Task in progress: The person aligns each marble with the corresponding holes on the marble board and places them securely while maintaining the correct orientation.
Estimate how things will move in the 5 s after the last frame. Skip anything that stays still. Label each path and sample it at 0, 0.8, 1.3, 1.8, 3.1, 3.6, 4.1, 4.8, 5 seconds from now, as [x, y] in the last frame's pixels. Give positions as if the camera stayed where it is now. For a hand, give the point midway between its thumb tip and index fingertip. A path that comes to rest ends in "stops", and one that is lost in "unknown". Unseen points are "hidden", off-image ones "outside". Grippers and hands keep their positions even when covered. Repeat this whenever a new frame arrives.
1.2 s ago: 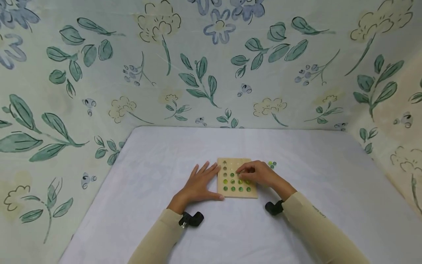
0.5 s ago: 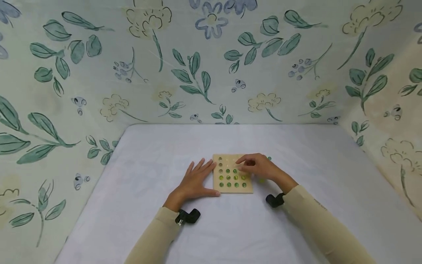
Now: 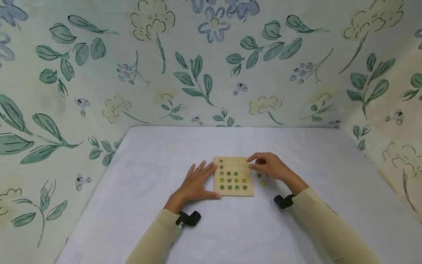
right hand: [252, 165] [265, 161] [269, 163] [272, 165] [273, 168] [273, 168] [273, 168] [269, 166] [267, 167]

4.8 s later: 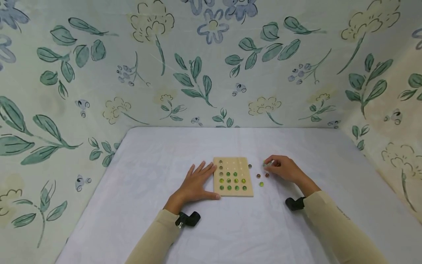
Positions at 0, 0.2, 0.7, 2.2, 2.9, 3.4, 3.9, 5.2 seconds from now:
green glass marble: [266, 166] [264, 166] [258, 166] [244, 171] [243, 173] stops
right hand: [268, 167] [267, 167] [262, 168] [248, 174] stops

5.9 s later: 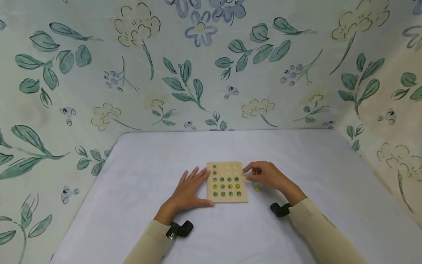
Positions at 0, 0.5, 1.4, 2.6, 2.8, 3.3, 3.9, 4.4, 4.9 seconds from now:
red glass marble: hidden hidden hidden [263, 179] [264, 179] [264, 179] [264, 177] [254, 174] [243, 171]
right hand: [249, 176] [255, 176] [264, 178] [267, 180] [267, 181] [268, 182] [268, 179] [258, 175] [246, 173]

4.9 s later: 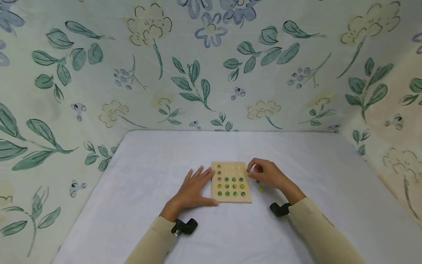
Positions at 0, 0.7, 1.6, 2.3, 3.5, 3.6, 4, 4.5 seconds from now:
red glass marble: [249, 172] [238, 170] [227, 170] stops
right hand: [252, 173] [242, 172] [230, 172] stops

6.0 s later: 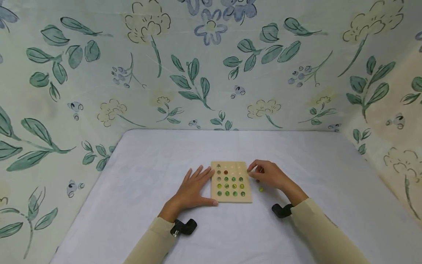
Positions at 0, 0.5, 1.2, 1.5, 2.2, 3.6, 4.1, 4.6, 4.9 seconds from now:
brown glass marble: [258, 181] [258, 181] [257, 180] [257, 180] [257, 180] [257, 180] [257, 179] [254, 177] [252, 175]
right hand: [253, 173] [257, 176] [261, 179] [262, 180] [262, 182] [261, 182] [262, 181] [258, 179] [256, 177]

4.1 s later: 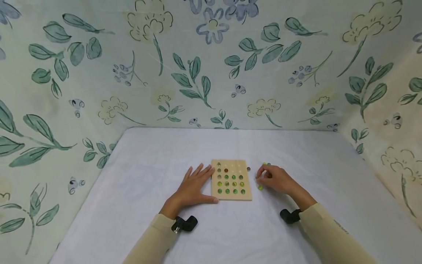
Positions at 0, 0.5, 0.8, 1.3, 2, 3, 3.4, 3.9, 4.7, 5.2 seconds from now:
brown glass marble: [257, 177] [254, 175] [252, 173] [246, 169] [238, 167] [234, 170] stops
right hand: [262, 179] [258, 177] [256, 175] [249, 171] [242, 169] [237, 171] [237, 172] [237, 172] [237, 171] [243, 167]

